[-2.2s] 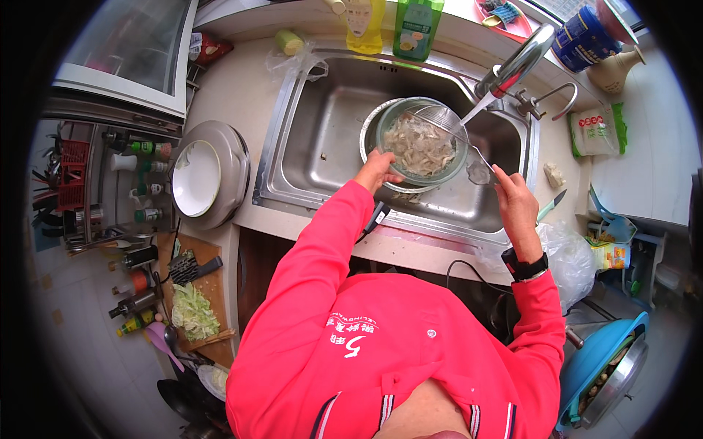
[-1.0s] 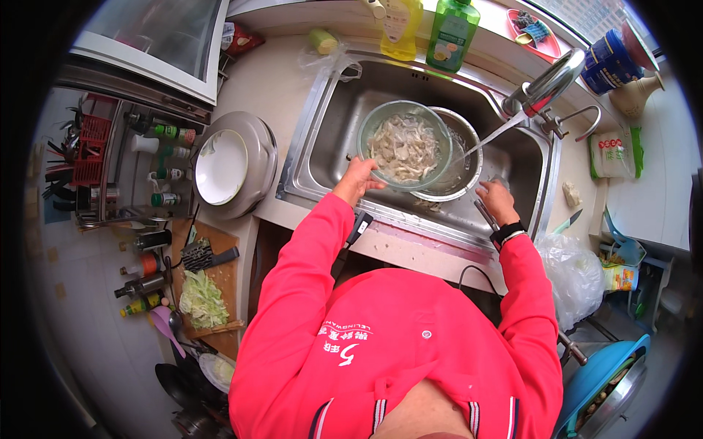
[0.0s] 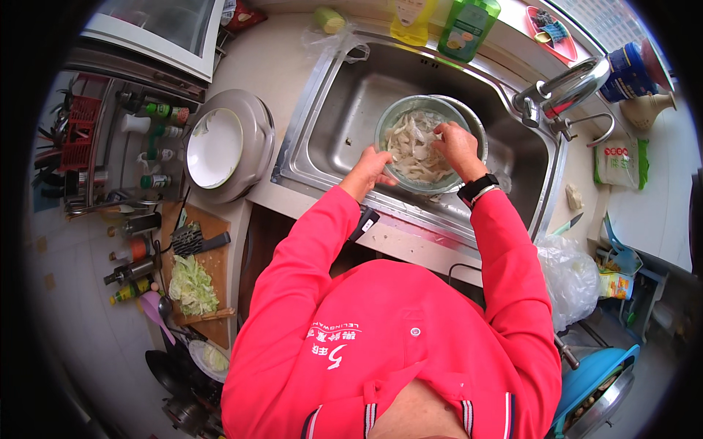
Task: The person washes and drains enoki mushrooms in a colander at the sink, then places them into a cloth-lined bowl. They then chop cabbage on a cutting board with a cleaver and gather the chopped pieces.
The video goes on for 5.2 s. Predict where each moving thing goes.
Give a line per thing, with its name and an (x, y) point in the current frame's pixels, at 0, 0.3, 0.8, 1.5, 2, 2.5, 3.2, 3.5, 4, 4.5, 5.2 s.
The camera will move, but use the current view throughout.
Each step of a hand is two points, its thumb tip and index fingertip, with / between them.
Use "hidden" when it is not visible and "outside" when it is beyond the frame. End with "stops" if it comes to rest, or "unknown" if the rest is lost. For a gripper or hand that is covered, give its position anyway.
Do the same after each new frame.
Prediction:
green translucent bowl: (423, 144) (424, 145) (422, 146) (424, 148) (428, 150) (428, 153) (394, 163) (344, 175) (319, 189) (314, 198) (314, 198)
bunch of pale mushroom strips: (417, 147) (417, 149) (420, 148) (423, 150) (426, 152) (425, 155) (392, 164) (343, 179) (321, 192) (325, 203) (325, 203)
left hand: (390, 156)/(392, 150) (392, 157)/(394, 149) (390, 156)/(391, 149) (392, 158)/(393, 150) (396, 159)/(396, 153) (397, 162)/(396, 155) (359, 182)/(361, 168) (315, 203)/(319, 190) (286, 197)/(266, 191) (340, 185)/(339, 180) (338, 190)/(327, 169)
right hand: (437, 141)/(439, 134) (439, 135)/(441, 136) (454, 141)/(453, 143) (473, 156)/(468, 154) (467, 156)/(458, 148) (458, 152)/(455, 139) (437, 178)/(427, 163) (390, 184)/(378, 171) (359, 190)/(348, 175) (351, 179)/(341, 157) (432, 144)/(434, 135)

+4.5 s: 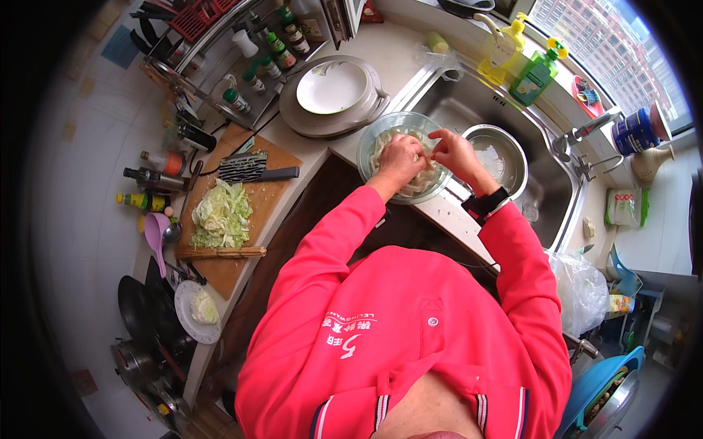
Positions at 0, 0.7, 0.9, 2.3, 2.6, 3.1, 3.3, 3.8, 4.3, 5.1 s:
frayed white cloth: (589, 228) (589, 228) (589, 228) (589, 228) (589, 228) (586, 227) (585, 226) (523, 139) (522, 113) (536, 120)
left hand: (423, 159)/(423, 155) (418, 164)/(413, 147) (418, 153)/(413, 143) (399, 160)/(392, 156) (401, 158)/(397, 152) (398, 151)/(392, 148) (401, 151)/(395, 147) (421, 140)/(415, 133) (448, 135)/(441, 109) (512, 117)/(508, 104)
right hand: (436, 155)/(432, 137) (497, 152)/(497, 149) (530, 139)/(513, 138) (571, 202)/(574, 205) (540, 191)/(541, 193) (586, 214)/(586, 213) (588, 225)/(587, 225) (526, 149)/(526, 151) (526, 98)/(528, 99) (535, 98)/(532, 98)

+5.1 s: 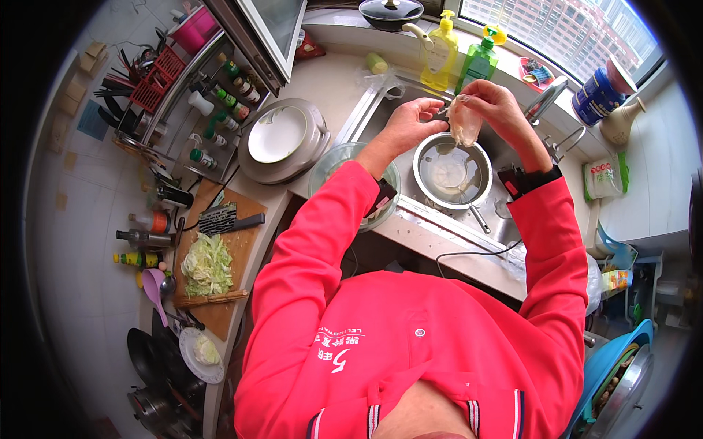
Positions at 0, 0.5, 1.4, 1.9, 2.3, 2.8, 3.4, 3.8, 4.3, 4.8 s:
frayed white cloth: (464, 121) (457, 127) (485, 111) (486, 104) (477, 102) (425, 111) (378, 94) (347, 74) (377, 77) (415, 36)
left hand: (446, 123)/(441, 110) (440, 93)/(441, 96) (406, 101)/(404, 100) (397, 74)/(401, 79) (393, 66)/(397, 74) (358, 80)/(362, 83) (318, 68)/(324, 72) (285, 58)/(292, 63) (331, 58)/(335, 64) outside/(349, 6)
right hand: (464, 96)/(463, 98) (477, 94)/(471, 95) (534, 67)/(525, 64) (554, 74)/(546, 69) (552, 74)/(546, 72) (490, 94)/(490, 95) (456, 55)/(455, 58) (429, 30)/(428, 34) (454, 51)/(456, 51) (531, 19)/(530, 16)

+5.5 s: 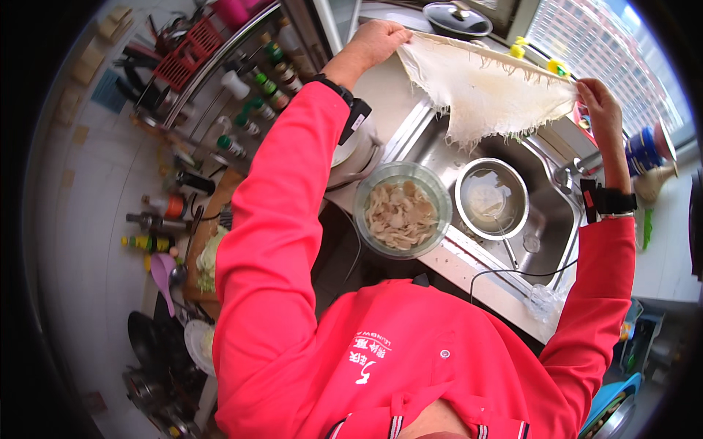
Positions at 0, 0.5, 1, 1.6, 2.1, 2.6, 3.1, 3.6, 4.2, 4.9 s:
green translucent bowl: (402, 210) (402, 210) (402, 210) (402, 210) (402, 210) (402, 210) (402, 210) (405, 211) (431, 223) (414, 216)
frayed white cloth: (485, 90) (327, 137) (334, 145) (336, 149) (346, 148) (342, 148) (334, 146) stops
bunch of pale mushroom strips: (400, 214) (400, 214) (400, 214) (400, 214) (400, 214) (400, 214) (400, 214) (405, 216) (426, 226) (411, 216)
left hand: (409, 34)/(407, 39) (270, 132)/(275, 128) (273, 139)/(275, 139) (275, 144)/(271, 141) (324, 147)/(337, 138) (314, 147)/(324, 146) (336, 188)/(329, 190) (349, 219)/(350, 224) (291, 165)/(296, 165) (371, 220)/(362, 231)
right hand: (579, 84)/(576, 81) (391, 156)/(393, 154) (378, 204)/(373, 202) (368, 222)/(351, 218) (371, 227)/(357, 219) (430, 235)/(419, 226) (459, 232)/(462, 219) (440, 231)/(446, 229) (469, 248)/(471, 238) (445, 235)/(448, 228)

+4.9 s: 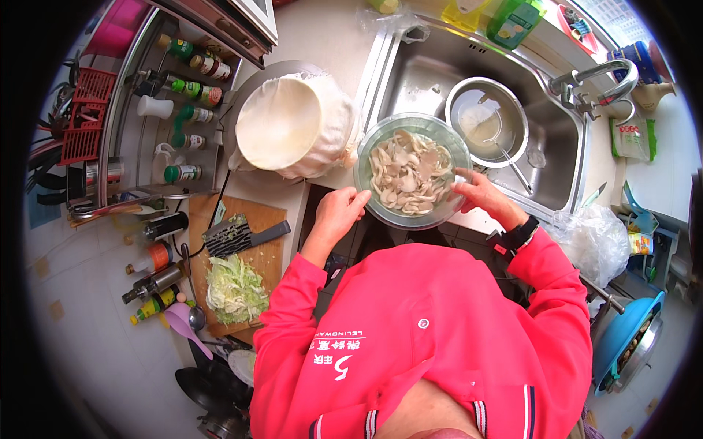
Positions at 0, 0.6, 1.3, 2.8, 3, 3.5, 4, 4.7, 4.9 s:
bunch of pale mushroom strips: (410, 171) (409, 174) (409, 174) (410, 157) (414, 152) (416, 144) (418, 140) (280, 103) (290, 112)
left hand: (368, 192)/(360, 206) (405, 201)/(394, 150) (388, 175)/(382, 143) (416, 162)/(402, 146) (421, 159)/(409, 142) (430, 156)/(426, 142) (432, 161)/(431, 147) (296, 104)/(293, 94) (288, 116)/(281, 101)
right hand: (454, 183)/(452, 170) (431, 182)/(408, 147) (423, 163)/(404, 138) (414, 172)/(404, 153) (413, 166)/(407, 154) (416, 160)/(409, 141) (413, 164)/(410, 148) (286, 118)/(282, 103) (298, 108)/(278, 91)

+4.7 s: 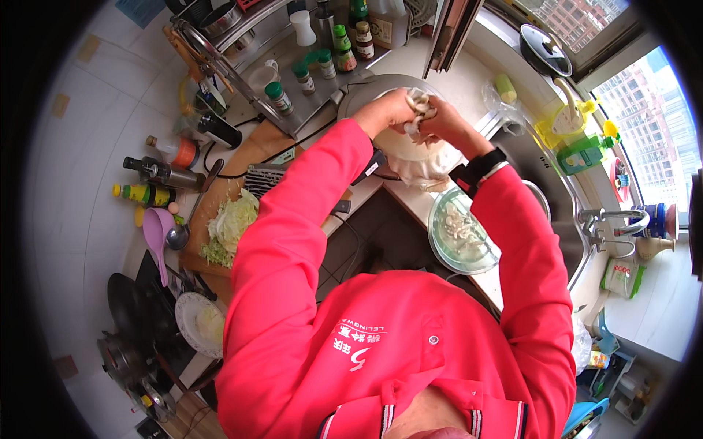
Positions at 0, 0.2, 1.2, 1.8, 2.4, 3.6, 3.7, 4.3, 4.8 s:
green translucent bowl: (468, 228) (468, 228) (468, 228) (481, 220) (513, 192) (517, 206) (513, 206) (514, 200) (511, 194)
wire skimmer with metal handle: (524, 236) (524, 236) (524, 236) (521, 236) (573, 233) (546, 220) (558, 219) (537, 223) (549, 205)
bunch of pale mushroom strips: (418, 111) (413, 122) (404, 119) stops
left hand: (428, 120)/(425, 112) (408, 124)/(405, 109) (422, 203)/(410, 194) (439, 231)/(438, 214) (476, 194)/(469, 172) (484, 205)/(482, 188) (481, 207)/(478, 189) (484, 197)/(480, 182) (478, 195)/(475, 178)
right hand: (417, 124)/(418, 112) (423, 124)/(415, 101) (536, 263)/(540, 257) (512, 264)/(512, 267) (561, 287)/(569, 276) (552, 269)/(542, 265) (562, 272)/(552, 266) (547, 267)/(545, 260) (556, 258)/(545, 253)

